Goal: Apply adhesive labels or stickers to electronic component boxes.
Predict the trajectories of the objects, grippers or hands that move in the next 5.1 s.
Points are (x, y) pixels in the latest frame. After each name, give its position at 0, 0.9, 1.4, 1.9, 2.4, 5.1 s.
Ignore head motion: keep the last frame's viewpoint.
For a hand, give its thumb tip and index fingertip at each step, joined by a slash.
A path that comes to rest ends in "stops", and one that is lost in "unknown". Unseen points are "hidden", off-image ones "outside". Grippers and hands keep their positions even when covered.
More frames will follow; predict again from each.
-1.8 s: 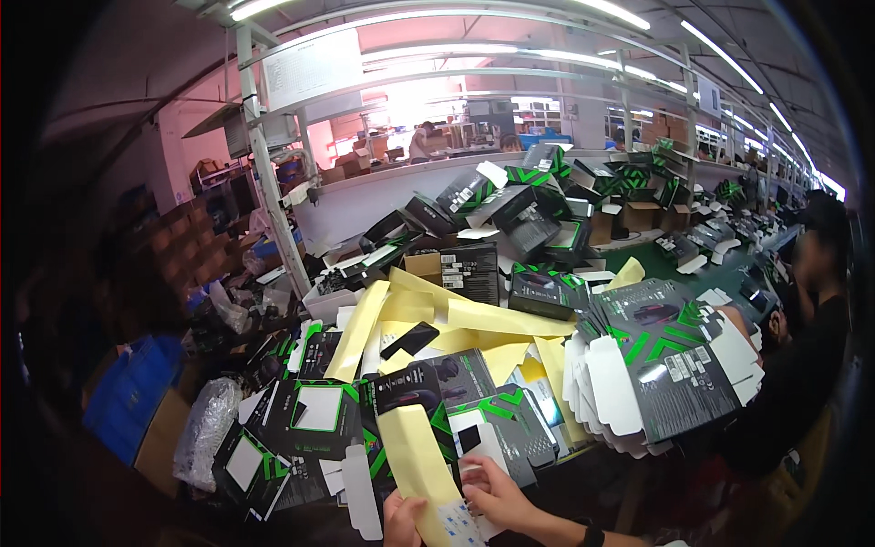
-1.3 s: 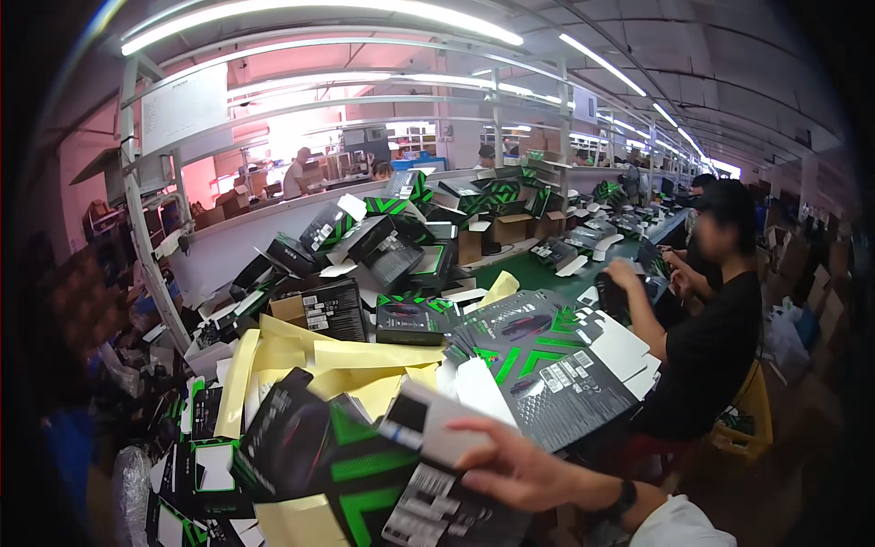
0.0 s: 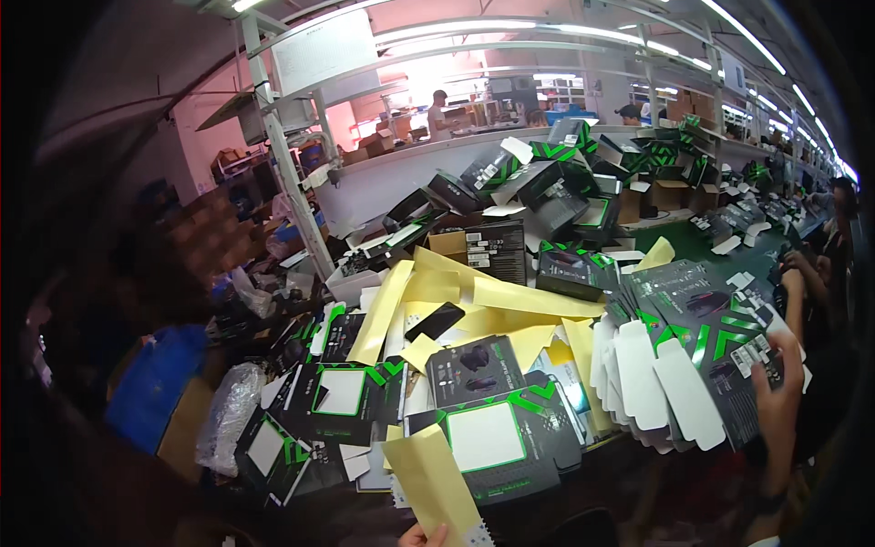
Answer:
yellow sticker backing strip: (437, 490) (618, 483) (594, 502) (511, 467) (569, 380) (569, 380)
left hand: (450, 524)/(456, 520) outside/(583, 531) outside unknown
right hand: (763, 385)/(778, 352) (597, 524)/(592, 515) (587, 534)/(583, 523) (515, 431)/(528, 397) (597, 468)/(734, 265) outside

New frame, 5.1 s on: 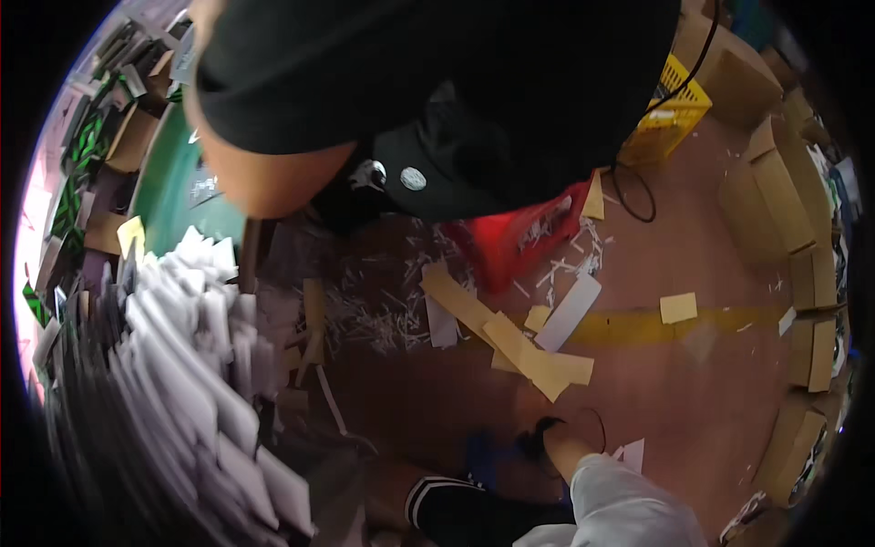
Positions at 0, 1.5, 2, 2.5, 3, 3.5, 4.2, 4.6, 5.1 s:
yellow sticker backing strip: (526, 356) (518, 347) (494, 416) outside outside outside outside outside outside
right hand: (519, 411)/(524, 401) (527, 393)/(531, 389) (511, 407)/(506, 403) outside outside outside outside outside outside

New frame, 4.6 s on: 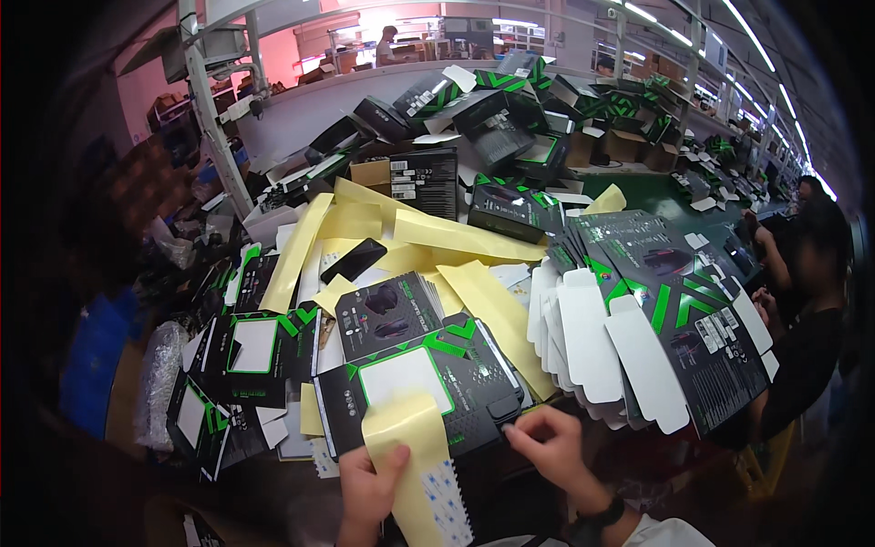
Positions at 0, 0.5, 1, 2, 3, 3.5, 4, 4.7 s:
yellow sticker backing strip: (417, 468) (414, 422) (392, 429) (400, 420) (386, 466) (327, 497) (332, 487) (332, 505)
flat black and green mouse box: (410, 372) (410, 372) (410, 372) (410, 372) (410, 372) (410, 372) (405, 375) (397, 330)
left hand: (405, 444)/(413, 447) (411, 419)/(415, 424) (391, 421)/(397, 425) (403, 421)/(406, 428) (390, 481)/(411, 484) (305, 506)/(319, 465) (318, 502)/(332, 468) (315, 508)/(323, 497)
right hand: (509, 432)/(520, 432) (497, 409)/(510, 407) (513, 424)/(529, 417) (460, 323)/(471, 325) (428, 520)/(416, 510) (357, 463)/(361, 454) (364, 466)/(350, 422) (462, 423)/(442, 434)

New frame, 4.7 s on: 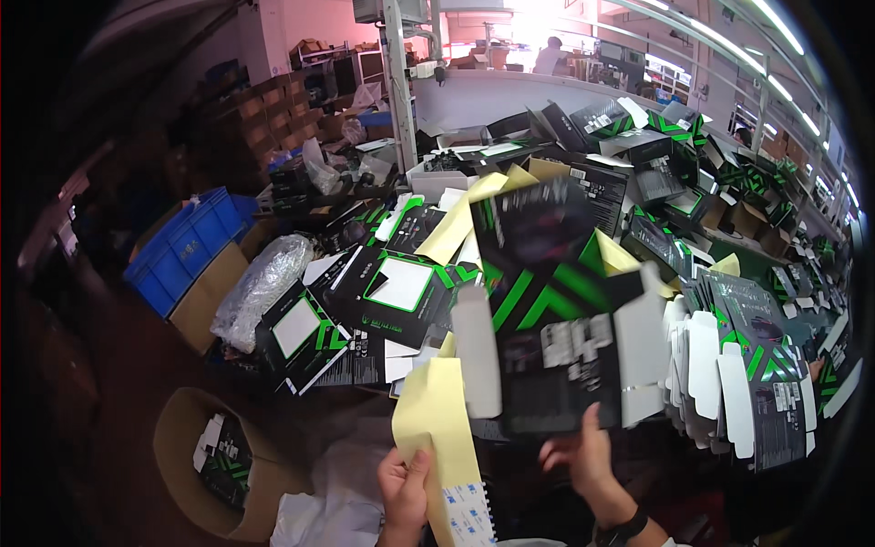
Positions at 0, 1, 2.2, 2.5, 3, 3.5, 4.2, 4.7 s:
yellow sticker backing strip: (442, 451) (503, 408) (485, 372) (420, 339) (545, 392) (561, 394) (537, 375) (538, 376)
flat black and green mouse box: (554, 312) (532, 359) (552, 354) (729, 260) (767, 366) stops
left hand: (425, 450)/(434, 442) (496, 406)/(503, 403) (468, 432)/(470, 410) (423, 461)/(430, 425) (530, 442)/(539, 441) (546, 456)/(553, 460) (530, 399)/(533, 402) (529, 398)/(531, 403)
right hand: (594, 408)/(567, 415) (575, 410)/(582, 403) (540, 418)/(547, 377) (788, 359)/(804, 338) (719, 460)/(733, 447) (565, 482)/(566, 464) (602, 424)/(612, 429) (620, 429)/(631, 439)

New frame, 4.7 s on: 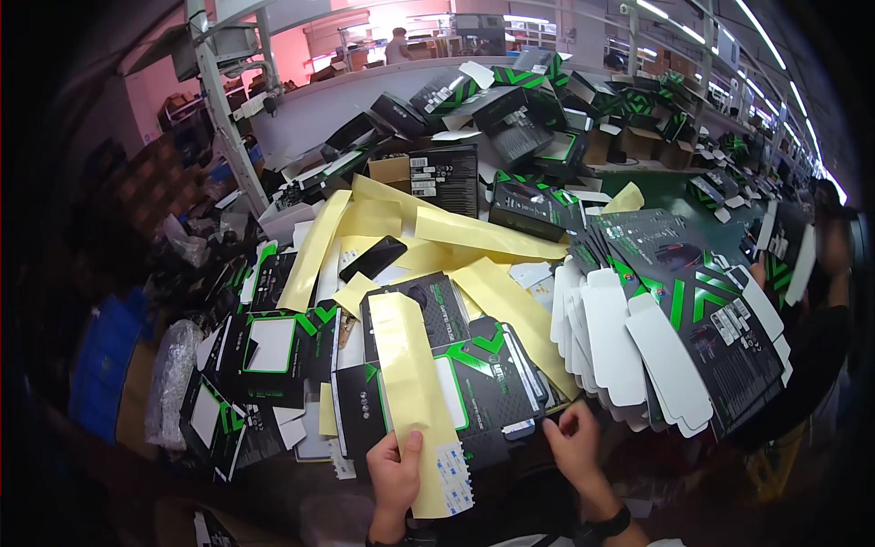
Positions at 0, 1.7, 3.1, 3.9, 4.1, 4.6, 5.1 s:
yellow sticker backing strip: (418, 405) (406, 416) (348, 464) (326, 463) (327, 445) (369, 449) (415, 465)
flat black and green mouse box: (435, 376) (435, 376) (435, 376) (425, 386) (500, 315) (444, 366) (428, 381)
left hand: (416, 432)/(424, 433) (408, 437)/(416, 436) (353, 509)/(364, 480) (358, 528)/(350, 493) (352, 522)/(351, 497) (379, 516)/(392, 518) (424, 508)/(433, 511)
right hand: (539, 423)/(555, 428) (485, 366)/(496, 364) (397, 476)/(396, 464) (450, 477)/(414, 434) (543, 420)/(541, 380) (498, 453)/(470, 473) (449, 531)/(453, 518)

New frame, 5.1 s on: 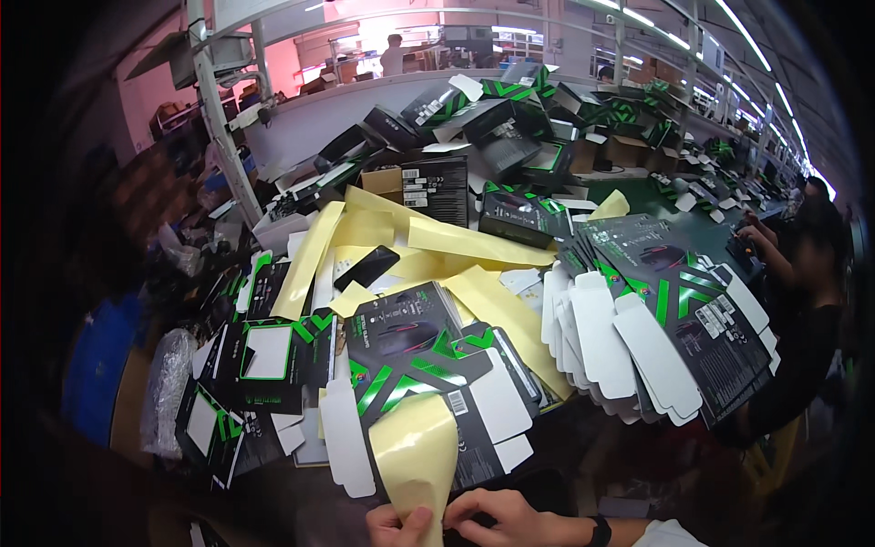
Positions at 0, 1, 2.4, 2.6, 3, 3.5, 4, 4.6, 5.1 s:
yellow sticker backing strip: (416, 465) (408, 426) (286, 292) (324, 362) (435, 508) (449, 456) (473, 529) (428, 453) (442, 445)
flat black and green mouse box: (421, 390) (421, 390) (480, 285) (615, 205) (629, 315) stops
left hand: (426, 508)/(434, 511) (402, 454)/(409, 452) (327, 488)/(321, 466) (354, 495)/(342, 475) (427, 485)/(439, 471) (429, 489)/(434, 483) (455, 495)/(461, 490) (454, 498)/(461, 497) (463, 495)/(470, 498)
right hand: (453, 529)/(456, 516) (488, 409)/(489, 399) (578, 399)/(585, 393) (682, 284)/(697, 272) (565, 469)/(579, 455) (469, 477)/(466, 429) (474, 487)/(469, 441) (473, 509)/(482, 502) (492, 505)/(489, 494)

